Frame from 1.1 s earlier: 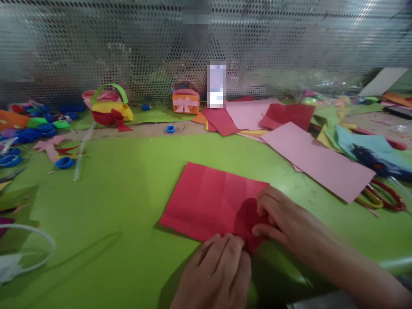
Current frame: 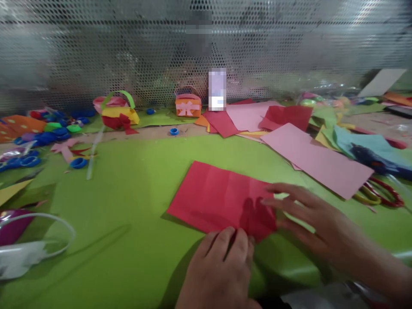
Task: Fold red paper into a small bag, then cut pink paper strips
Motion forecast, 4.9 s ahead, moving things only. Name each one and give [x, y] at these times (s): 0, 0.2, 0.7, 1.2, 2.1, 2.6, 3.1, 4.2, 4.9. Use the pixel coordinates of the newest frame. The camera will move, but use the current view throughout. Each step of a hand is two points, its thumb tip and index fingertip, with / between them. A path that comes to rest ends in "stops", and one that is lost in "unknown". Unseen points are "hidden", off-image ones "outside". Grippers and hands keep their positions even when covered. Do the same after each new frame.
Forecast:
creased red paper sheet: [223, 200] [208, 213] [220, 200] [214, 207] [213, 203] [213, 202] [214, 205] hidden hidden
left hand: [281, 299]/[249, 240] [271, 302]/[244, 240] [223, 260]/[221, 254] [233, 264]/[224, 262] [219, 240]/[216, 257] [218, 238]/[216, 257] [253, 294]/[235, 255] [128, 263]/[135, 244] unknown
right hand: [278, 217]/[263, 208] [267, 234]/[248, 224] [253, 252]/[234, 243] [255, 253]/[242, 252] [247, 244]/[243, 248] [249, 246]/[239, 251] [254, 256]/[245, 255] unknown

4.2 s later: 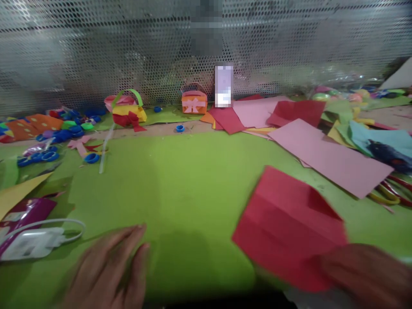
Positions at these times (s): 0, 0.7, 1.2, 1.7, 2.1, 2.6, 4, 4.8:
creased red paper sheet: hidden hidden [218, 180] [218, 180] [217, 171] [223, 170] [243, 184] [227, 152]

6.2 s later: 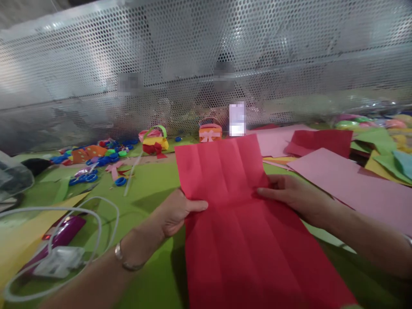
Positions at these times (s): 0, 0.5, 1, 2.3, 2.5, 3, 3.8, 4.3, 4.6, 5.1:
creased red paper sheet: [232, 206] [229, 204] [231, 205] [241, 210] [245, 211] [237, 207] [236, 202] [237, 235] [239, 260] [239, 249]
left hand: [216, 205]/[214, 191] [213, 200]/[210, 194] [216, 204]/[216, 193] [213, 204]/[217, 204] [215, 204]/[220, 204] [208, 203]/[210, 199] [210, 200]/[206, 185] [206, 209]/[210, 202] [209, 222]/[215, 216] [205, 220]/[200, 222]
right hand: [253, 186]/[254, 189] [256, 192]/[255, 189] [257, 186]/[262, 185] unknown

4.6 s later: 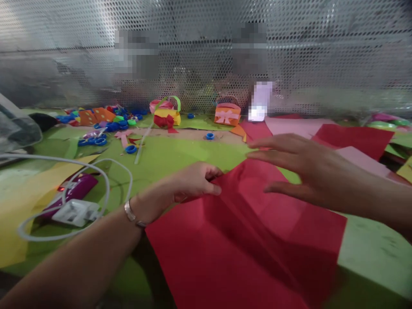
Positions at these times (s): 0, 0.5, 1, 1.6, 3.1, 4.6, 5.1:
creased red paper sheet: [251, 236] [251, 226] [247, 232] [235, 235] [224, 209] [212, 212] [218, 232]
left hand: [223, 198]/[229, 194] [220, 196]/[215, 197] [218, 199]/[212, 198] [208, 196]/[210, 200] [186, 228]/[209, 208] unknown
right hand: [259, 185]/[245, 161] [243, 171]/[240, 174] [244, 178]/[240, 176] [243, 190]/[236, 190] [274, 214]/[262, 212] [318, 249]/[271, 217] [333, 225]/[282, 212]

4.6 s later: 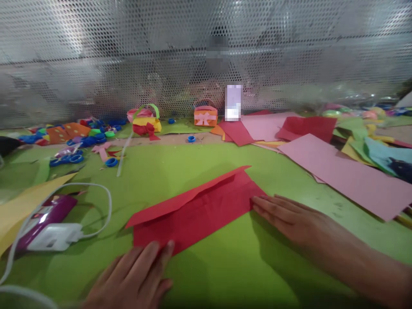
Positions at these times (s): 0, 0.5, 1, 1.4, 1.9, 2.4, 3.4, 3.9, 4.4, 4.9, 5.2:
creased red paper sheet: [198, 211] [205, 229] [270, 245] [282, 236] [282, 226] [280, 214] [287, 221] [286, 219] [268, 192] [275, 203] [265, 201]
right hand: [289, 225]/[249, 205] [300, 203]/[260, 199] [256, 202]/[255, 200] [290, 197]/[268, 176] [282, 200]/[295, 200] [289, 196]/[301, 199] [286, 197]/[295, 199] [287, 195]/[304, 206] [284, 176]/[303, 181] [283, 187]/[279, 191] [277, 187]/[280, 192]

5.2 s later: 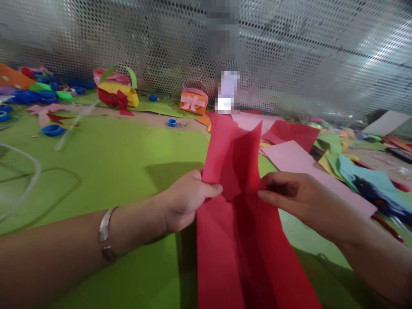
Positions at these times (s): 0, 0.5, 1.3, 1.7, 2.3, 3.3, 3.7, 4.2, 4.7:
creased red paper sheet: [237, 206] [234, 205] [242, 213] [246, 214] [251, 217] [252, 214] [252, 215] [233, 212] [215, 206]
left hand: [228, 189]/[234, 183] [220, 186]/[221, 180] [230, 196]/[226, 185] [236, 201]/[242, 198] [236, 231]/[243, 216] [234, 229]/[248, 214] [242, 232]/[254, 215] [249, 205]/[244, 193] [230, 186]/[225, 177]
right hand: [253, 191]/[255, 198] [259, 188]/[276, 192] [260, 195]/[248, 191] [262, 198]/[255, 200] [263, 195]/[263, 184] [267, 191]/[340, 116] [262, 205]/[265, 188] [246, 212]/[239, 198] [239, 208]/[236, 206]

